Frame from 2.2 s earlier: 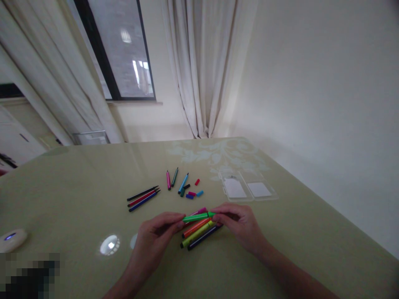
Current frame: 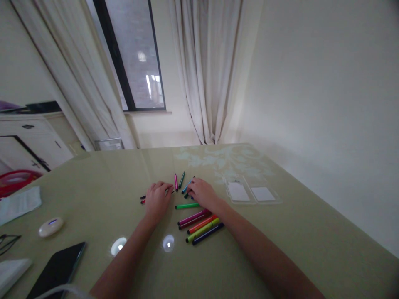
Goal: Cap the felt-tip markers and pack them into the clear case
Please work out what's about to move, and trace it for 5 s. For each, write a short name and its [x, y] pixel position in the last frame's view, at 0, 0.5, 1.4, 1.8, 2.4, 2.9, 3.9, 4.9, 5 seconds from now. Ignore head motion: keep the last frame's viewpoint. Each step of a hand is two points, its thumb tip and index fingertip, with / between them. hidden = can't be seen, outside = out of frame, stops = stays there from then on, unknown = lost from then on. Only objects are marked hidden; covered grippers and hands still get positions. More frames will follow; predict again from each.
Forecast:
dark green marker: [182, 179] [184, 177] [182, 183] [181, 185] [181, 185] [191, 198] [196, 201] [192, 210] [191, 211]
dark green cap: [186, 195] hidden hidden [201, 203] [212, 198] [214, 192] [211, 200] hidden hidden
left hand: [171, 187]/[172, 187] [177, 178]/[177, 181] [180, 191]/[176, 196] [178, 192]/[176, 196] [174, 193]/[172, 197] [179, 201]/[177, 198] [183, 206]/[183, 201] [188, 213]/[189, 209] [185, 213]/[188, 210]
right hand: [189, 192]/[188, 193] [190, 192]/[190, 193] [186, 198]/[187, 197] [203, 208]/[200, 204] [213, 201]/[210, 199] [216, 195]/[214, 192] [213, 202]/[211, 199] [206, 208]/[204, 206] [204, 208]/[202, 208]

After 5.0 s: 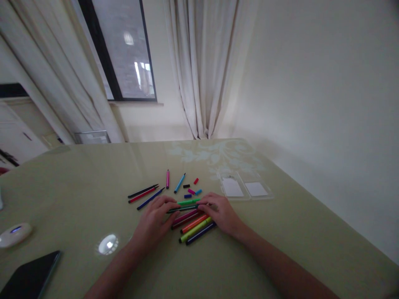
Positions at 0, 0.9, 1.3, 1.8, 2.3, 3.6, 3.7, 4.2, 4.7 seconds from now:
dark green marker: [184, 208] [184, 217] stops
light blue marker: [180, 184] [182, 183] [184, 189] [184, 197] [185, 200] [184, 216] [185, 217] [190, 216] [190, 216]
dark blue marker: [151, 199] [151, 199] [151, 199] [151, 199] [151, 199] [151, 199] [151, 199] [153, 198] [170, 191]
dark blue cap: [188, 196] [188, 196] [188, 196] [188, 196] [188, 196] [188, 196] [188, 196] [187, 196] [199, 189]
left hand: [178, 211]/[180, 208] [176, 188]/[177, 191] [173, 199]/[172, 198] [170, 203]/[170, 198] [173, 206]/[174, 201] [178, 209]/[177, 207] [178, 210]/[177, 210] [150, 200]/[150, 199] [164, 197]/[165, 194]
right hand: [198, 205]/[195, 206] [205, 197]/[199, 196] [208, 193]/[205, 191] [205, 197]/[204, 194] [203, 201]/[202, 198] [199, 206]/[199, 203] [199, 205]/[198, 203] [193, 196]/[190, 195] [199, 192]/[196, 191]

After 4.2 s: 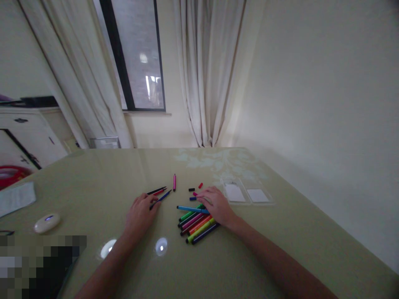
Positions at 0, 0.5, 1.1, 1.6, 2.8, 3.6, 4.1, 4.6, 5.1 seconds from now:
dark blue marker: [162, 198] [179, 192] [191, 203] [195, 207] [197, 214] [199, 221] stops
dark blue cap: [193, 199] [204, 192] [211, 203] [209, 207] hidden hidden hidden hidden hidden
black cap: [192, 189] [192, 189] [192, 189] [192, 189] [192, 189] [192, 190] [191, 194] [191, 193] [205, 212]
left hand: [158, 201]/[158, 201] [172, 197]/[172, 196] [183, 207]/[185, 202] [187, 211]/[189, 207] [177, 214]/[186, 212] [141, 194]/[143, 195] [144, 194]/[147, 195] [150, 196]/[152, 198] [148, 197]/[149, 201]
right hand: [198, 199]/[195, 198] [203, 195]/[201, 194] [210, 204]/[209, 201] [208, 209]/[206, 205] [211, 208]/[210, 208] [191, 190]/[191, 192] [194, 193]/[193, 194] [192, 193]/[192, 194] [205, 213]/[204, 211]

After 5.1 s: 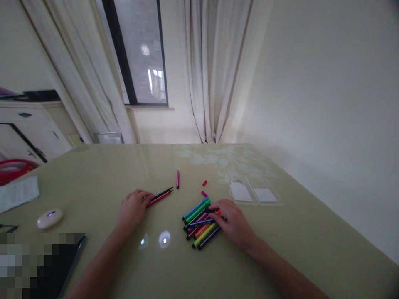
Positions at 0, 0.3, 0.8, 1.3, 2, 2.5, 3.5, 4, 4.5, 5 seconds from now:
black marker: [161, 194] [161, 193] [179, 188] [194, 199] [199, 205] [201, 208] [198, 205] stops
black cap: [210, 211] [210, 207] [213, 204] [215, 198] [213, 205] hidden hidden hidden hidden hidden
red marker: [159, 199] [159, 199] [159, 199] [159, 199] [159, 199] [159, 199] [165, 194] [193, 200] [199, 201] [200, 207]
red cap: [204, 184] [204, 184] [204, 184] [204, 184] [204, 184] [204, 184] [204, 183] [217, 194] [213, 201] [212, 207]
left hand: [151, 193]/[152, 197] [151, 195]/[152, 198] [169, 193]/[170, 191] [181, 202]/[182, 199] [187, 208]/[188, 207] [189, 209]/[190, 209] [164, 194]/[164, 196] [187, 204]/[189, 200] [188, 206]/[189, 203] [192, 212]/[193, 208]
right hand: [209, 212]/[208, 210] [210, 209]/[207, 206] [212, 206]/[209, 202] [217, 201]/[215, 197] [216, 206]/[212, 203] [215, 209]/[212, 207] [201, 183]/[203, 187] [221, 196]/[220, 193] [214, 206]/[214, 201] [214, 210]/[214, 205]

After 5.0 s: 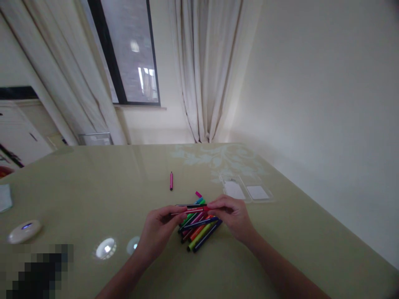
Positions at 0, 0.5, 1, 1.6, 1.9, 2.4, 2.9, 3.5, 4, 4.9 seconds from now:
red marker: [194, 210] [201, 214] [197, 213] [196, 221] [195, 222] [193, 222] [192, 223] [196, 224] [194, 221] [197, 229]
pink marker: [171, 181] [171, 181] [171, 181] [171, 181] [171, 181] [171, 181] [171, 181] [171, 181] [171, 181] [170, 192]
pink cap: [199, 194] [199, 194] [199, 194] [199, 194] [199, 194] [199, 194] [199, 194] [199, 194] [199, 194] [207, 194]
left hand: [186, 214]/[187, 210] [188, 216]/[188, 212] [185, 212]/[186, 211] [192, 223]/[194, 219] [193, 226]/[194, 223] [190, 228]/[196, 222] [196, 228]/[196, 216] [193, 228]/[197, 227] [175, 204]/[180, 202] [163, 194]/[163, 191]
right hand: [209, 211]/[208, 206] [207, 213]/[207, 208] [202, 213]/[202, 211] [197, 222]/[196, 219] [196, 225]/[193, 221] [196, 228]/[194, 225] [197, 224]/[196, 219] [201, 225]/[199, 222] [204, 214]/[203, 213] [206, 194]/[204, 195]

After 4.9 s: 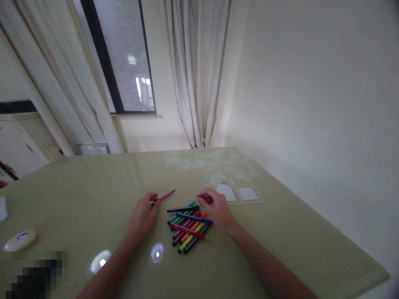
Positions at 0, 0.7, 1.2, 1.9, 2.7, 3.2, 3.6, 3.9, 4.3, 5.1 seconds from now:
pink marker: [164, 197] [183, 199] [187, 203] [186, 202] hidden hidden hidden hidden hidden hidden
bunch of capped markers: [190, 230] [190, 230] [190, 230] [190, 230] [188, 228] [183, 215] [183, 217] [162, 207] [164, 206] [160, 204]
clear plastic case: [237, 192] [237, 192] [237, 192] [237, 192] [237, 192] [237, 192] [237, 192] [238, 191] [228, 201] [214, 210]
left hand: [158, 200]/[158, 196] [174, 205]/[173, 201] [175, 207]/[176, 204] [172, 206]/[173, 204] [191, 228]/[188, 206] [177, 221]/[179, 213] [175, 224]/[177, 215] [158, 213]/[157, 205] [170, 211]/[165, 196] [168, 207]/[166, 208]
right hand: [198, 197]/[197, 198] [202, 197]/[200, 193] [198, 203]/[197, 200] [198, 203]/[196, 199] [188, 218]/[182, 212] [192, 212]/[187, 204] [191, 219]/[183, 202] [212, 198]/[214, 189] [201, 207]/[205, 207] [188, 225]/[190, 223]

